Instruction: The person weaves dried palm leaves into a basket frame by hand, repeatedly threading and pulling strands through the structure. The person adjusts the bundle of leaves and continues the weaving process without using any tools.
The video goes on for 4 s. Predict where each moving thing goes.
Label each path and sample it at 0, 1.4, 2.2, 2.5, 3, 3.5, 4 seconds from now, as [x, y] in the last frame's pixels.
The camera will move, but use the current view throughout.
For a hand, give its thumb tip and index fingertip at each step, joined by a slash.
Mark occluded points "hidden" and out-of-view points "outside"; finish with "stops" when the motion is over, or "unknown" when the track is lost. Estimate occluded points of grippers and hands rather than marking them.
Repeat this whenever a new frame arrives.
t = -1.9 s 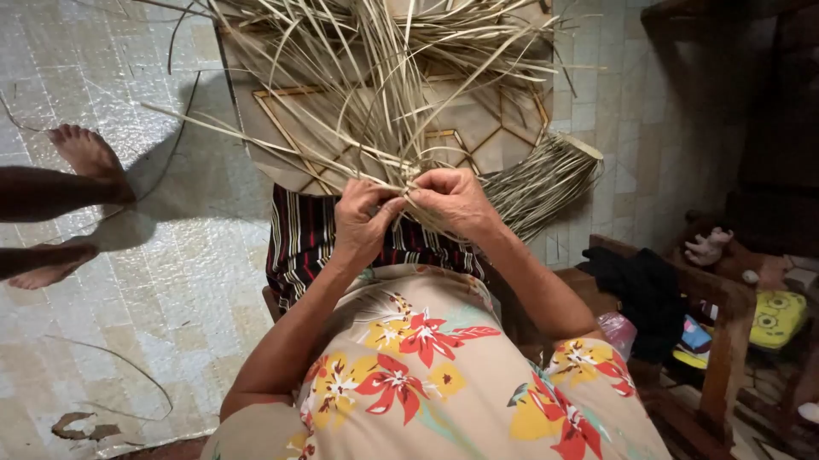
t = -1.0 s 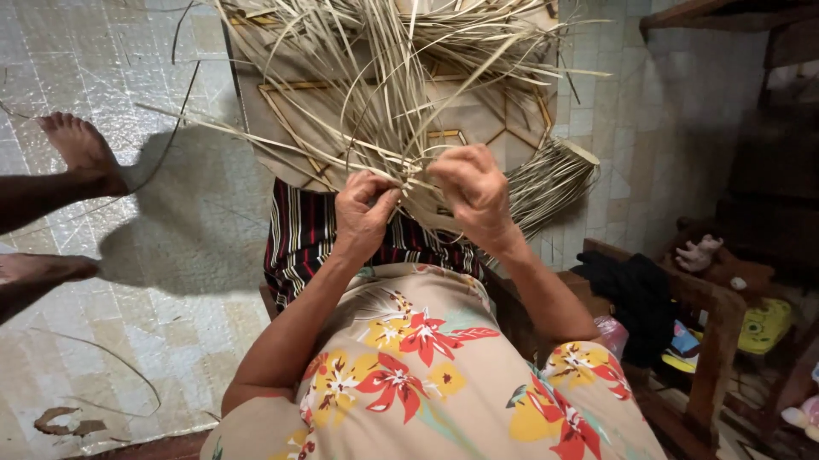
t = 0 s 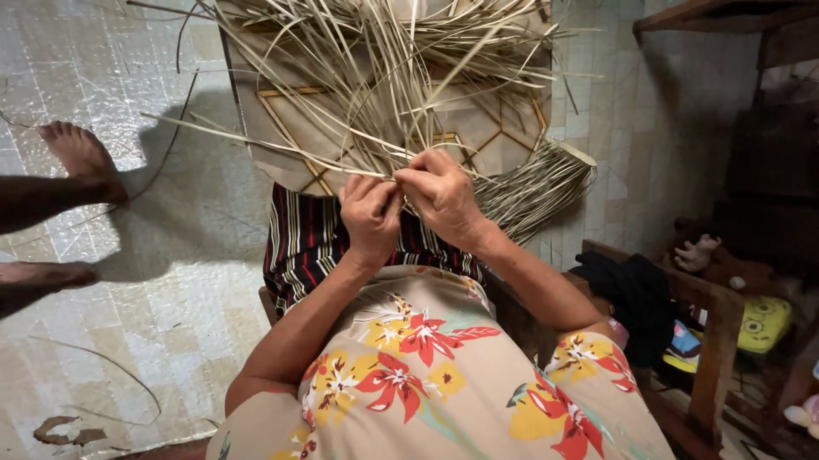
partly woven palm-leaf basket with long loose strands: [399, 169] [410, 170] [417, 178] [416, 185] [414, 191] [418, 179] [422, 182]
left hand: [400, 185]/[401, 186] [404, 190]/[408, 184] [415, 187]/[412, 185] [415, 191]/[413, 189] [418, 198]/[417, 197] [411, 187]/[412, 187] [418, 195]/[417, 192]
right hand: [403, 180]/[396, 178] [399, 209]/[407, 215] [418, 210]/[425, 207] [421, 186]/[403, 183] [415, 175]/[402, 175] [412, 217]/[410, 215] [419, 203]/[420, 197]

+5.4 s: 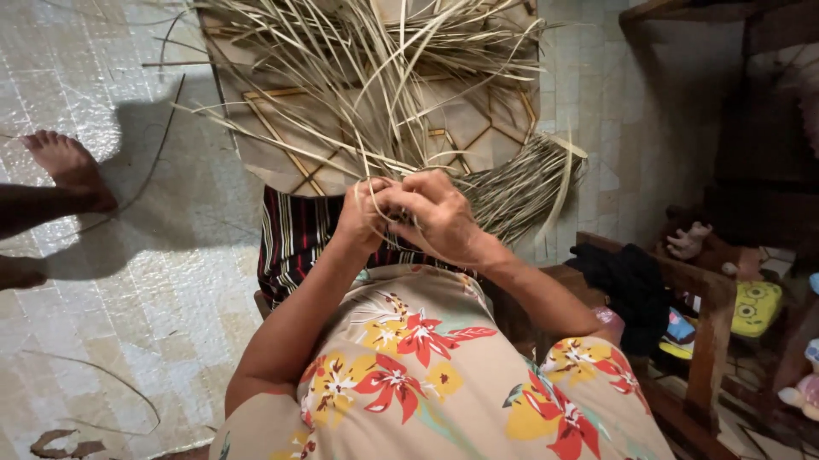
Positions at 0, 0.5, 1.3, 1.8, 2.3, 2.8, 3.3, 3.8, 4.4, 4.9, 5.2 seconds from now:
partly woven palm-leaf basket with long loose strands: [404, 174] [422, 190] [413, 189] [408, 193] [413, 192] [419, 190] [418, 194] [407, 193] [405, 191] [412, 190] [413, 199]
left hand: [409, 192]/[401, 193] [406, 191]/[402, 195] [293, 45]/[229, 22] [401, 202]/[395, 197] [401, 194]/[399, 209] [412, 196]/[401, 208] [409, 194]/[401, 205] [390, 197]/[374, 195] [401, 209]/[394, 212] stops
right hand: [388, 223]/[386, 197] [622, 85]/[791, 66] [413, 219]/[424, 228] [408, 216]/[420, 227] [416, 213]/[420, 217] [387, 229]/[383, 230] [405, 221]/[419, 232] [402, 214]/[420, 236] [399, 209]/[422, 233] [406, 214]/[410, 214] [437, 209]/[424, 208]

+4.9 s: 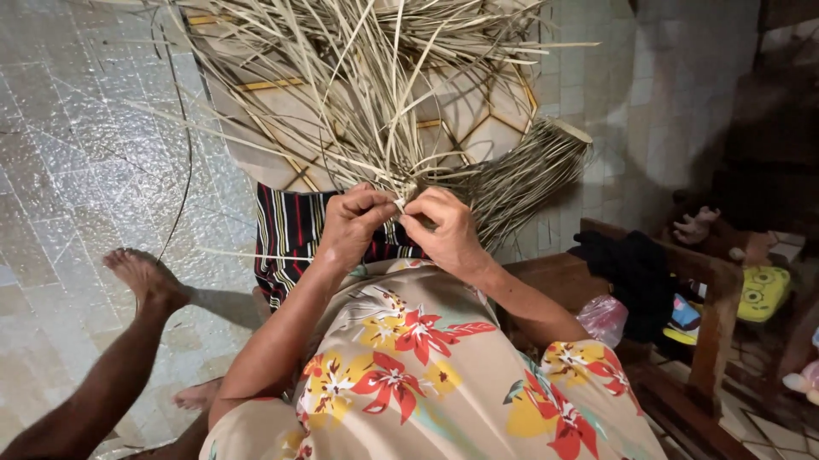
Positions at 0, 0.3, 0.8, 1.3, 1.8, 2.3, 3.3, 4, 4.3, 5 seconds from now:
left hand: [399, 205]/[394, 211] [399, 208]/[393, 212] [403, 205]/[402, 203] [393, 201]/[397, 201] [396, 196]/[396, 197] [391, 199]/[385, 205] [403, 205]/[395, 203] [402, 206]/[395, 194] [405, 204]/[397, 198] [316, 112]/[311, 96]
right hand: [401, 214]/[405, 213] [431, 211]/[418, 211] [390, 195]/[384, 197] [383, 188]/[384, 190] [398, 212]/[397, 211] [407, 180]/[402, 181] [409, 229]/[403, 230] [391, 217]/[409, 186] [398, 212]/[399, 191] [399, 221]/[403, 231]

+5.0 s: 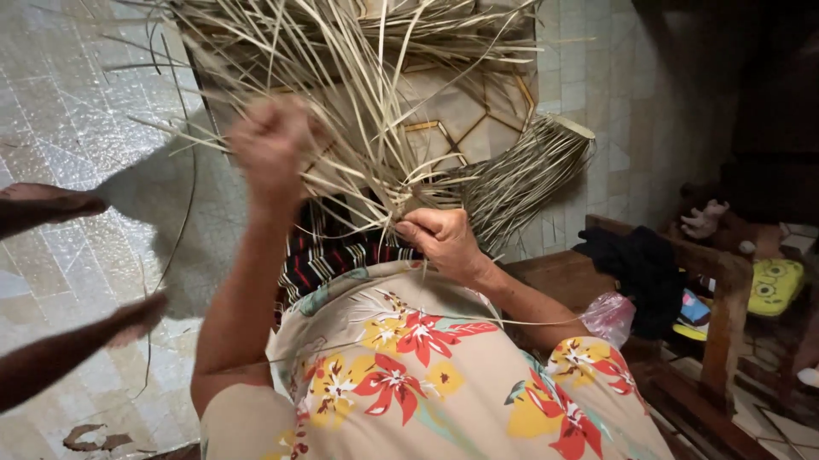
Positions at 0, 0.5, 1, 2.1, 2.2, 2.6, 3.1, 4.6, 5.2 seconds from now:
partly woven palm-leaf basket with long loose strands: [404, 197] [398, 197] [391, 197] [386, 200] [384, 199] [377, 193] [380, 200] [385, 202] [394, 204]
left hand: [308, 118]/[303, 102] [260, 149]/[256, 170] [382, 209]/[367, 209] [378, 217]/[377, 216] [376, 216]/[377, 217] [377, 212]/[382, 215] [371, 218]/[373, 224] [381, 205]/[376, 195] [390, 197]/[386, 195]
right hand: [395, 223]/[400, 234] [390, 218]/[391, 226] [390, 218]/[389, 223] [381, 222]/[383, 231] [381, 220]/[379, 227] [375, 215]/[372, 211] [369, 205]/[372, 199] [380, 191]/[367, 191] [389, 196]/[381, 187]

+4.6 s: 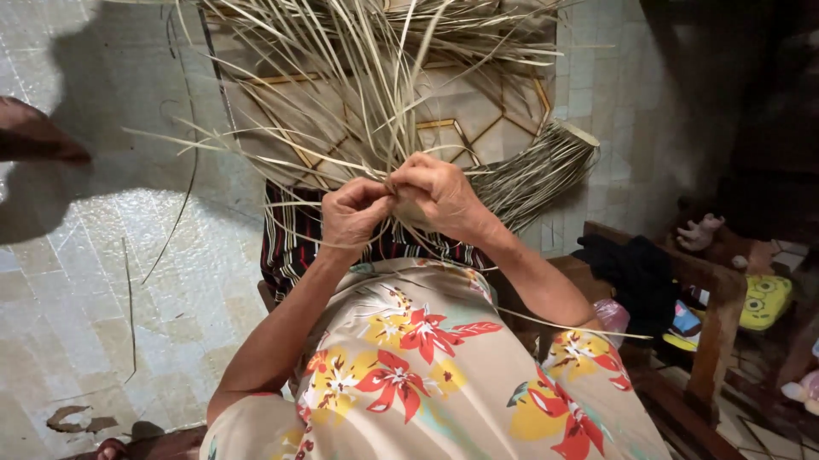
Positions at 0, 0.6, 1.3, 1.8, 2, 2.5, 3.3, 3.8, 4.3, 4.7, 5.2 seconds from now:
left hand: [396, 200]/[392, 189] [406, 192]/[401, 190] [402, 191]/[399, 189] [402, 194]/[404, 194] [396, 189]/[400, 189] [398, 191]/[399, 195] [402, 192]/[400, 200] [408, 195]/[403, 202] [398, 177]/[395, 195] [398, 177]/[394, 195] [393, 167]/[391, 189]
right hand: [398, 185]/[386, 184] [407, 191]/[400, 182] [398, 194]/[398, 182] [406, 174]/[399, 171] [392, 186]/[391, 177] [418, 176]/[417, 179] [422, 178]/[415, 170] [395, 179]/[404, 178] [415, 171]/[419, 171] [433, 235]/[440, 239] [403, 210]/[393, 193]

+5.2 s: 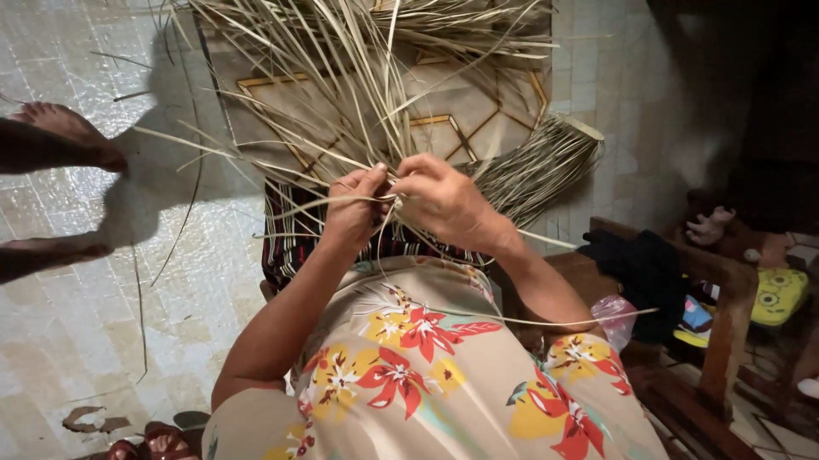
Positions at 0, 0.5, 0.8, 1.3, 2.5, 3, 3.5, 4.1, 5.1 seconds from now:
partly woven palm-leaf basket with long loose strands: [394, 197] [397, 197] [404, 192] [399, 194] [400, 211] [400, 206] [393, 211] [392, 233] [397, 265]
left hand: [387, 164]/[386, 186] [383, 160]/[392, 174] [377, 166]/[379, 178] [382, 177]/[381, 185] [411, 179]/[397, 186] [392, 167]/[389, 180] [297, 151]/[288, 150] [437, 201]/[454, 195] [345, 302]/[338, 235]
right hand: [397, 207]/[386, 190] [391, 227]/[403, 225] [488, 193]/[496, 185] [407, 201]/[408, 187] [408, 205]/[410, 198] [412, 203]/[415, 208] [416, 235]/[413, 216] [416, 232]/[416, 222] [464, 302]/[454, 222]

